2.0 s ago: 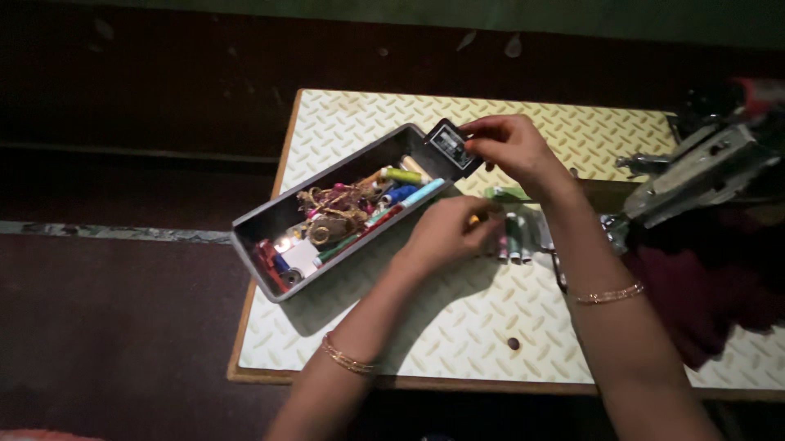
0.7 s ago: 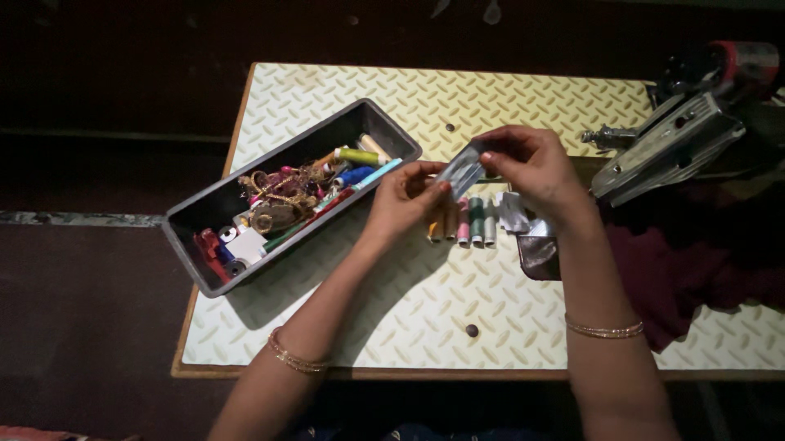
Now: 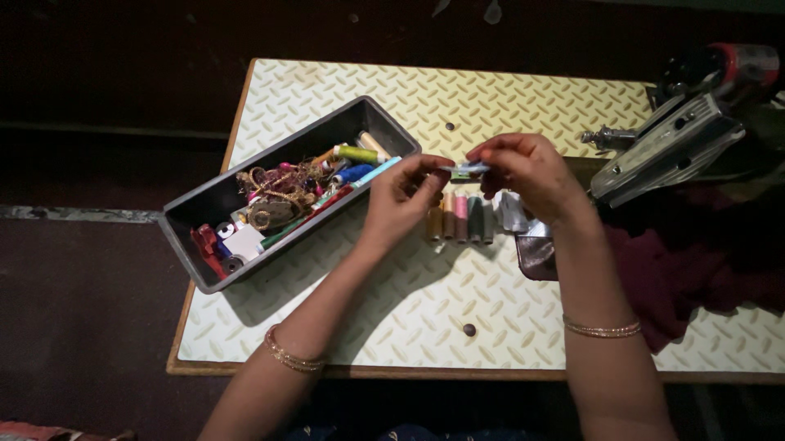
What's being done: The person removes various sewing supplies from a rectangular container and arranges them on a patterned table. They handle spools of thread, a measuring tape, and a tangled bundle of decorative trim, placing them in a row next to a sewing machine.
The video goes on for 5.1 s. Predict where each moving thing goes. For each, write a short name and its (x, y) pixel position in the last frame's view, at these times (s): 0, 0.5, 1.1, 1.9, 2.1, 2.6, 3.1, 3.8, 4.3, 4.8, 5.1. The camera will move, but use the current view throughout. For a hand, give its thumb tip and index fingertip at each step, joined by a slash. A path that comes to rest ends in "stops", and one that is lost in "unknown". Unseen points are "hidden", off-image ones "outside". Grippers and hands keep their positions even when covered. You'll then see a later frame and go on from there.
small black needle packet: (465, 168) (451, 166) (454, 161) (472, 163) (474, 164) (464, 175) (470, 158) (443, 174) stops
lime green thread spool: (357, 153) (357, 153) (357, 153) (357, 153) (357, 153) (357, 153) (357, 153) (361, 146) (389, 112) (476, 151) (487, 145)
left hand: (438, 176)/(447, 166) (436, 162)/(436, 164) (435, 163)/(438, 160) (444, 171)/(444, 170) (449, 176)/(446, 174) (441, 175)/(437, 174) (422, 154)/(425, 144) (468, 215)/(454, 206) (471, 207)/(471, 188) (439, 190)/(433, 154) (452, 175)/(454, 167)
right hand: (485, 153)/(475, 156) (468, 176)/(467, 177) (460, 175)/(456, 167) (475, 173)/(467, 164) (475, 172)/(471, 165) (473, 187)/(470, 178) (473, 164)/(485, 146) (383, 141)/(373, 125) (408, 116)/(394, 97) (489, 145)/(469, 116) (490, 157)/(487, 120)

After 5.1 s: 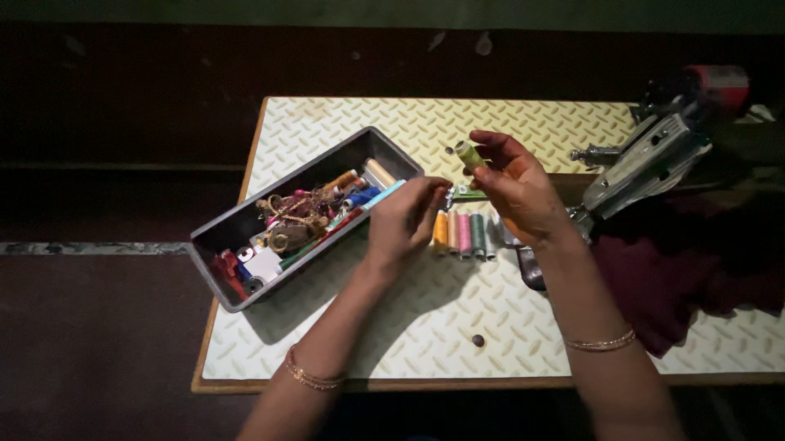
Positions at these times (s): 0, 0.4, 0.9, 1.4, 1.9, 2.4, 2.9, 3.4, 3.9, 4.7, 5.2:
lime green thread spool: (471, 158) (462, 169) (452, 174) (453, 181) (445, 216) (466, 193) (454, 224) (449, 206) (453, 177) (441, 167) (430, 170)
left hand: (445, 189)/(446, 181) (455, 211)/(453, 202) (449, 205)/(447, 192) (451, 208)/(452, 193) (432, 195)/(426, 192) (433, 213)/(442, 191) (434, 198)/(437, 191) (446, 207)/(441, 197) (440, 206)/(440, 196) (454, 204)/(443, 178) (439, 194)/(434, 188)
right hand: (480, 171)/(475, 138) (465, 181)/(463, 166) (469, 180)/(469, 163) (480, 180)/(474, 167) (469, 204)/(467, 196) (488, 191)/(486, 181) (474, 212)/(470, 204) (478, 206)/(478, 197) (481, 187)/(479, 177) (470, 173)/(468, 163) (452, 184)/(451, 174)

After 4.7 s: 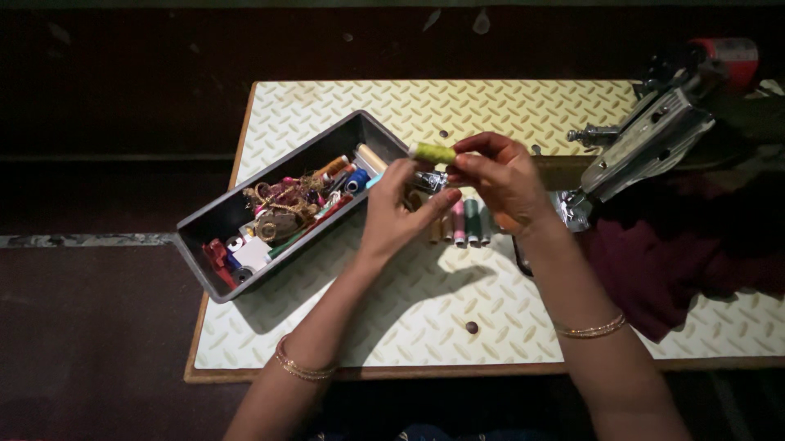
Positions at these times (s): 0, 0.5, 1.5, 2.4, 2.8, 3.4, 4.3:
lime green thread spool: (435, 154) (423, 157) (448, 179) (446, 189) (444, 191) (418, 212) (403, 202)
left hand: (448, 192)/(437, 165) (434, 182)/(429, 176) (437, 180)/(434, 169) (432, 181)/(432, 179) (424, 185)/(438, 191) (325, 169)/(338, 146) (228, 170)/(247, 140)
right hand: (465, 160)/(463, 149) (447, 172)/(445, 161) (457, 177)/(449, 171) (454, 190)/(450, 168) (471, 185)/(461, 165) (433, 198)/(423, 191) (356, 160)/(351, 153)

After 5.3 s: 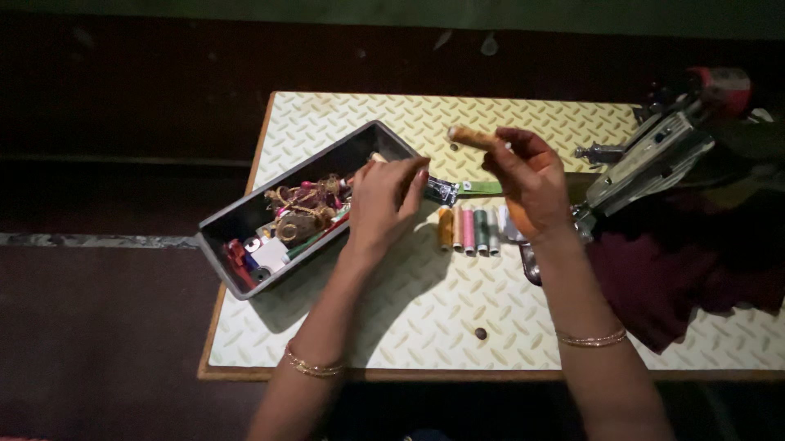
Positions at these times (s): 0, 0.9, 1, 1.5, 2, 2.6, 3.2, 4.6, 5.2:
golden brown thread spool: (475, 138) (580, 111) (583, 113) (564, 121) (510, 146) (459, 175) (460, 173) (472, 165) (512, 141)
left hand: (424, 174)/(424, 159) (369, 141)/(384, 167) (347, 123)/(370, 152) (428, 144)/(413, 132) (478, 173)/(485, 172) (446, 191)/(451, 192) (458, 199)/(452, 200) (459, 206)/(454, 203) (460, 204)/(458, 196)
right hand: (502, 152)/(503, 136) (591, 137)/(597, 123) (593, 137)/(598, 125) (568, 149)/(584, 135) (517, 168)/(539, 139) (475, 182)/(474, 170) (480, 180)/(478, 167) (495, 178)/(494, 162) (531, 154)/(533, 137)

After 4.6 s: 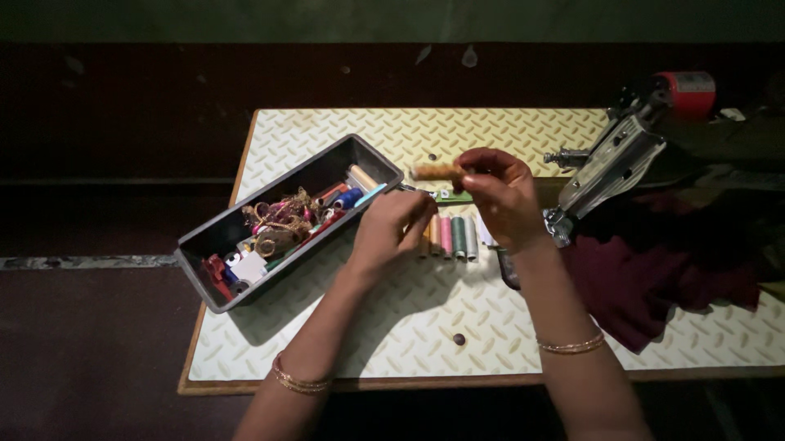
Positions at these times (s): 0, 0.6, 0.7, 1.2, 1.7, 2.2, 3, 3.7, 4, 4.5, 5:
golden brown thread spool: (437, 172) (475, 147) (504, 161) (460, 162) (448, 176) (443, 176) (424, 207) (508, 145) (504, 162) (406, 193) (404, 186)
left hand: (432, 212)/(427, 209) (432, 210)/(431, 202) (426, 201)/(425, 195) (439, 220)/(440, 211) (436, 209)/(431, 202) (437, 207)/(433, 198) (421, 215)/(424, 198) (383, 199)/(384, 188) (368, 203)/(366, 189) (371, 198)/(365, 193) (373, 196)/(368, 204)
right hand: (466, 184)/(463, 168) (499, 159)/(500, 143) (522, 163)/(520, 147) (489, 172)/(487, 156) (480, 183)/(473, 169) (473, 177)/(467, 171) (436, 215)/(426, 197) (517, 146)/(508, 130) (498, 161)/(494, 142) (393, 210)/(386, 208) (388, 188)/(391, 194)

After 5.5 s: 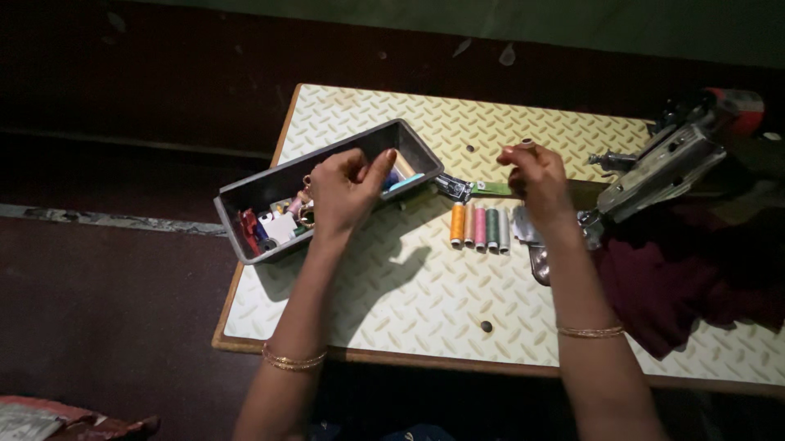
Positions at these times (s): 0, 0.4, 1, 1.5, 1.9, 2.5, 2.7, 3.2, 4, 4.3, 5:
lime green thread spool: (416, 198) hidden hidden hidden hidden hidden hidden hidden (443, 219) (458, 224) hidden
golden brown thread spool: (524, 159) (494, 168) (483, 169) (467, 173) (457, 210) (460, 204) (458, 175) (467, 167) (461, 239) (472, 238) (472, 238)
tangled gold and pink trim bundle: (304, 203) (304, 203) (304, 203) (304, 203) (304, 203) (304, 203) (304, 203) (304, 203) (304, 203) (304, 203) (357, 141)
left hand: (393, 153)/(361, 187) (431, 171)/(413, 164) (472, 204)/(470, 187) (446, 191)/(447, 191) (434, 178)/(437, 181) (450, 198)/(448, 193) (454, 206)/(458, 188) (450, 204)/(447, 196) (450, 226)/(434, 221) (452, 219)/(438, 215) (454, 230)/(444, 226)
right hand: (507, 153)/(507, 164) (513, 161)/(473, 152) (497, 161)/(467, 152) (480, 168)/(472, 160) (477, 202)/(467, 195) (475, 200)/(467, 196) (484, 171)/(484, 163) (493, 164)/(492, 157) (448, 202)/(443, 178) (468, 176)/(465, 165) (383, 119)/(377, 112)

